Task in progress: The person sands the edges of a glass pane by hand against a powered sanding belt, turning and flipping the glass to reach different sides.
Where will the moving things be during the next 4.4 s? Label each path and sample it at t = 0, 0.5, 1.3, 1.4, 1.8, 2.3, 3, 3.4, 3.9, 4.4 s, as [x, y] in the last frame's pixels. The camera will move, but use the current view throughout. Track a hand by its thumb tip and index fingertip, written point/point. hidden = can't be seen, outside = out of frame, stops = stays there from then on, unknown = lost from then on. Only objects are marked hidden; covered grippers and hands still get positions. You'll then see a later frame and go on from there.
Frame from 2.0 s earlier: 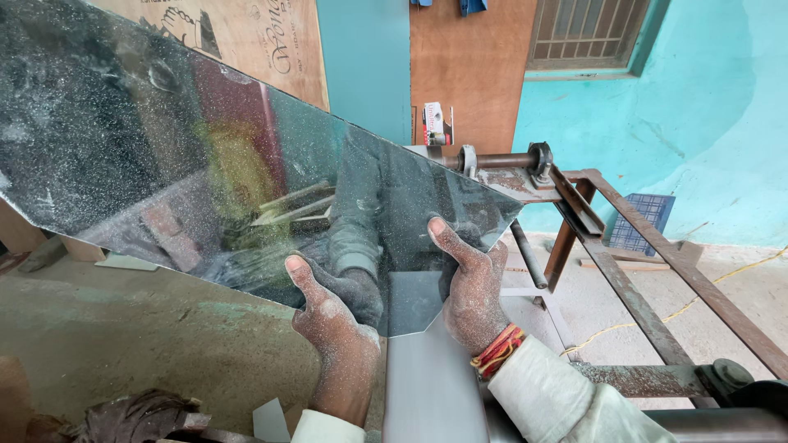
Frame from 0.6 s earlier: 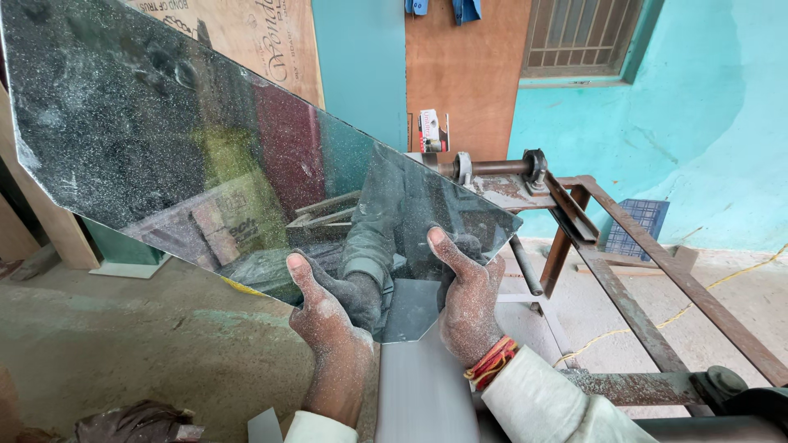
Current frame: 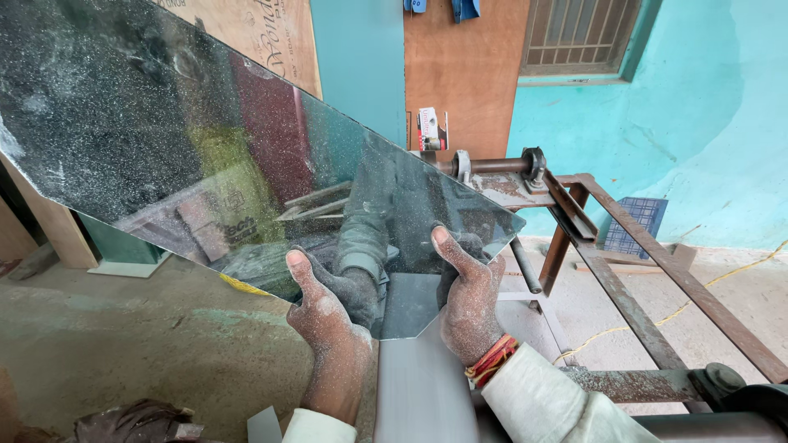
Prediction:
dusty glass pane with clipped corners: [259, 162] [258, 160] [262, 157] [261, 156] [258, 162] [267, 161] [280, 154] [286, 156] [274, 146] [269, 149]
left hand: [291, 254]/[319, 280] [292, 255]/[311, 282] [297, 253]/[308, 283] [297, 253]/[308, 282] [295, 256]/[317, 282] [307, 252]/[323, 273] [314, 241]/[300, 292] [319, 243]/[313, 282] [300, 248]/[312, 288] [302, 251]/[310, 287]
right hand: [440, 232]/[459, 222] [441, 233]/[454, 214] [446, 231]/[459, 220] [447, 229]/[460, 219] [440, 227]/[452, 217] [447, 224]/[450, 215] [455, 221]/[469, 221] [457, 221]/[461, 218] [461, 232]/[475, 219] [460, 233]/[461, 218]

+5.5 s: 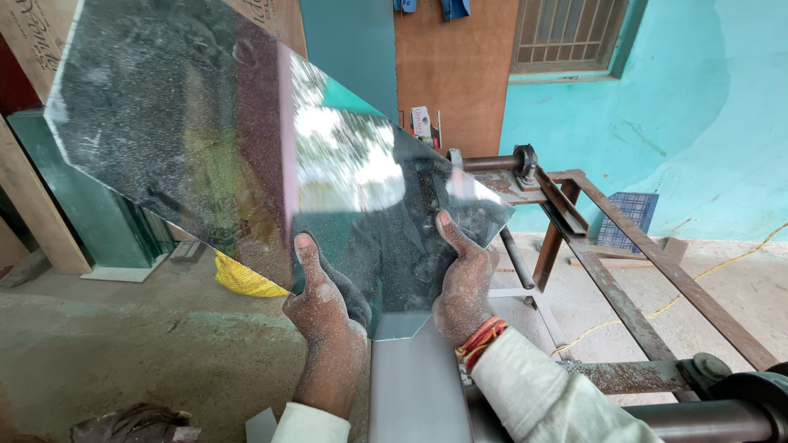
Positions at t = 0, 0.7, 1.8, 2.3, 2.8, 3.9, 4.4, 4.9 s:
dusty glass pane with clipped corners: [271, 153] [346, 222] [231, 206] [224, 229] [218, 239] [203, 227] [197, 220] [192, 221]
left hand: [302, 240]/[306, 261] [351, 244]/[331, 255] [269, 273]/[300, 296] [246, 292]/[284, 307] [238, 302]/[278, 314] [237, 293]/[279, 308] [239, 292]/[283, 313] [228, 299]/[275, 324]
right hand: [445, 216]/[455, 220] [462, 221]/[444, 230] [383, 239]/[401, 224] [354, 247]/[390, 233] [346, 251]/[385, 234] [357, 246]/[381, 230] [363, 247]/[389, 235] [353, 246]/[381, 230]

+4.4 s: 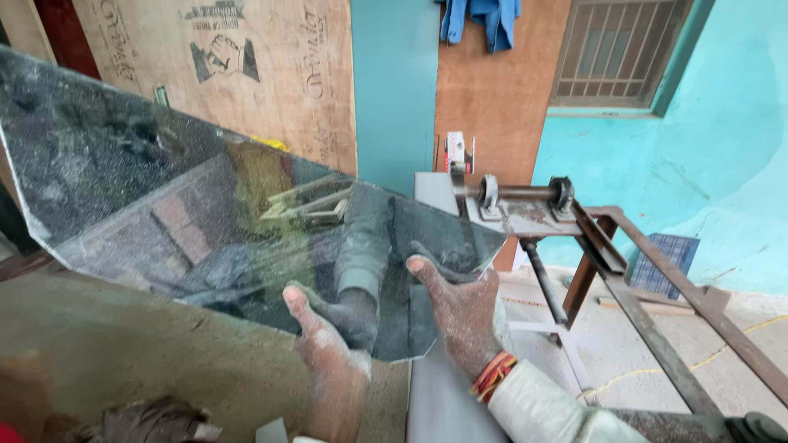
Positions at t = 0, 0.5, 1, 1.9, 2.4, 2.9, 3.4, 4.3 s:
dusty glass pane with clipped corners: [256, 225] [253, 226] [275, 189] [285, 177] [286, 181] [271, 188] [257, 197] [347, 193]
left hand: [287, 295]/[319, 319] [277, 301]/[311, 329] [315, 260]/[341, 276] [326, 251]/[331, 281] [326, 256]/[329, 268] [311, 260]/[335, 280] [303, 268]/[330, 281] [351, 227]/[336, 239]
right hand: [409, 262]/[431, 253] [401, 260]/[425, 247] [433, 254]/[456, 232] [441, 251]/[465, 232] [445, 254]/[471, 231] [432, 257]/[459, 239] [425, 260]/[444, 245] [448, 200]/[453, 212]

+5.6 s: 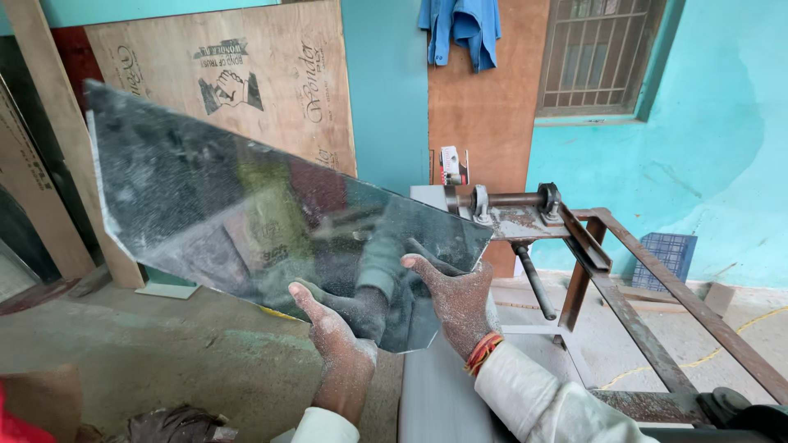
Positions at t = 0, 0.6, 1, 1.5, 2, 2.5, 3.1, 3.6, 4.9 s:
dusty glass pane with clipped corners: [283, 230] [249, 245] [250, 244] [257, 229] [270, 210] [331, 154] [452, 203] [460, 197] [456, 208]
left hand: [287, 292]/[322, 316] [279, 298]/[302, 322] [280, 298]/[304, 322] [293, 291]/[318, 314] [301, 279]/[326, 303] [333, 226]/[294, 250] [415, 223]/[372, 241] [426, 226]/[385, 246] [422, 230]/[382, 245]
right hand: [404, 260]/[421, 245] [394, 270]/[423, 257] [400, 267]/[441, 253] [419, 260]/[443, 244] [433, 255]/[468, 232] [468, 235]/[514, 194] [483, 226]/[505, 250] [488, 222]/[511, 246] [484, 227]/[512, 246]

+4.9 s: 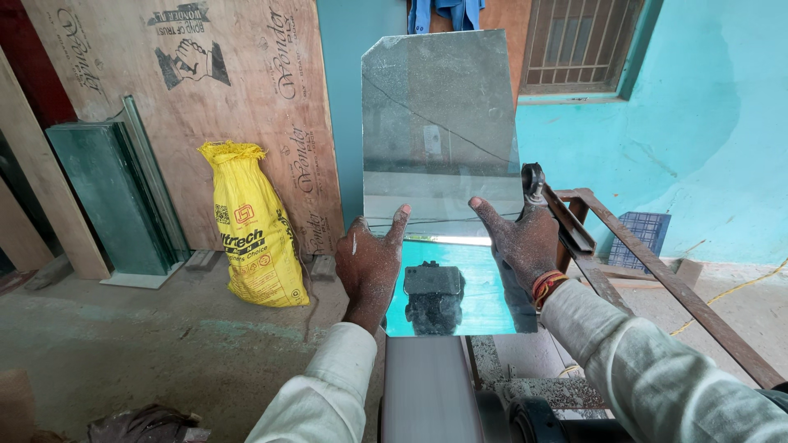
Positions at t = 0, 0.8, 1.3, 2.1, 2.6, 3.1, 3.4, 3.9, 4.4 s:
dusty glass pane with clipped corners: [445, 187] [449, 176] [450, 174] [446, 172] [423, 175] [375, 191] [363, 202] [372, 210] [408, 206]
left hand: [408, 211]/[365, 228] [411, 206]/[368, 227] [413, 206]/[373, 231] [409, 206]/[368, 228] [382, 206]/[342, 226] [338, 217]/[304, 245] [326, 221]/[284, 240] [333, 227]/[297, 257] [373, 223]/[331, 244]
right hand: [475, 207]/[504, 227] [481, 204]/[511, 230] [482, 203]/[508, 227] [478, 203]/[510, 220] [458, 206]/[484, 212] [409, 210]/[447, 242] [398, 215]/[421, 236] [404, 222]/[435, 244] [445, 219]/[463, 249]

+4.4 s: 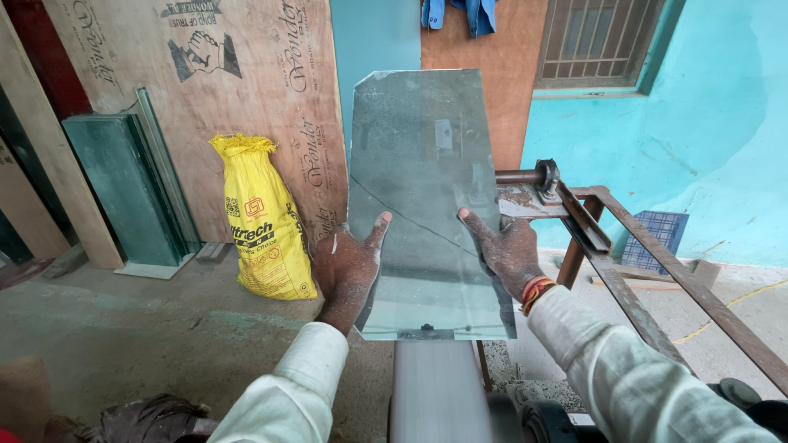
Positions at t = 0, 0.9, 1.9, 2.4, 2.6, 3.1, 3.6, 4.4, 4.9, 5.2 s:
dusty glass pane with clipped corners: [425, 202] [459, 183] [400, 156] [358, 160] [368, 168] [430, 204] [465, 207] [380, 206] [392, 165] [429, 155]
left hand: [390, 218]/[346, 239] [421, 208]/[378, 226] [357, 207]/[329, 244] [318, 218]/[290, 255] [328, 214]/[300, 244] [393, 222]/[348, 232] [427, 224]/[388, 240] [340, 226]/[297, 238] [349, 216]/[321, 243] [384, 208]/[343, 211]
right hand: [462, 215]/[479, 247] [496, 209]/[528, 240] [440, 199]/[476, 238] [403, 203]/[441, 236] [412, 202]/[451, 237] [467, 218]/[483, 250] [501, 221]/[524, 257] [419, 214]/[440, 238] [439, 202]/[466, 239] [478, 199]/[485, 225]

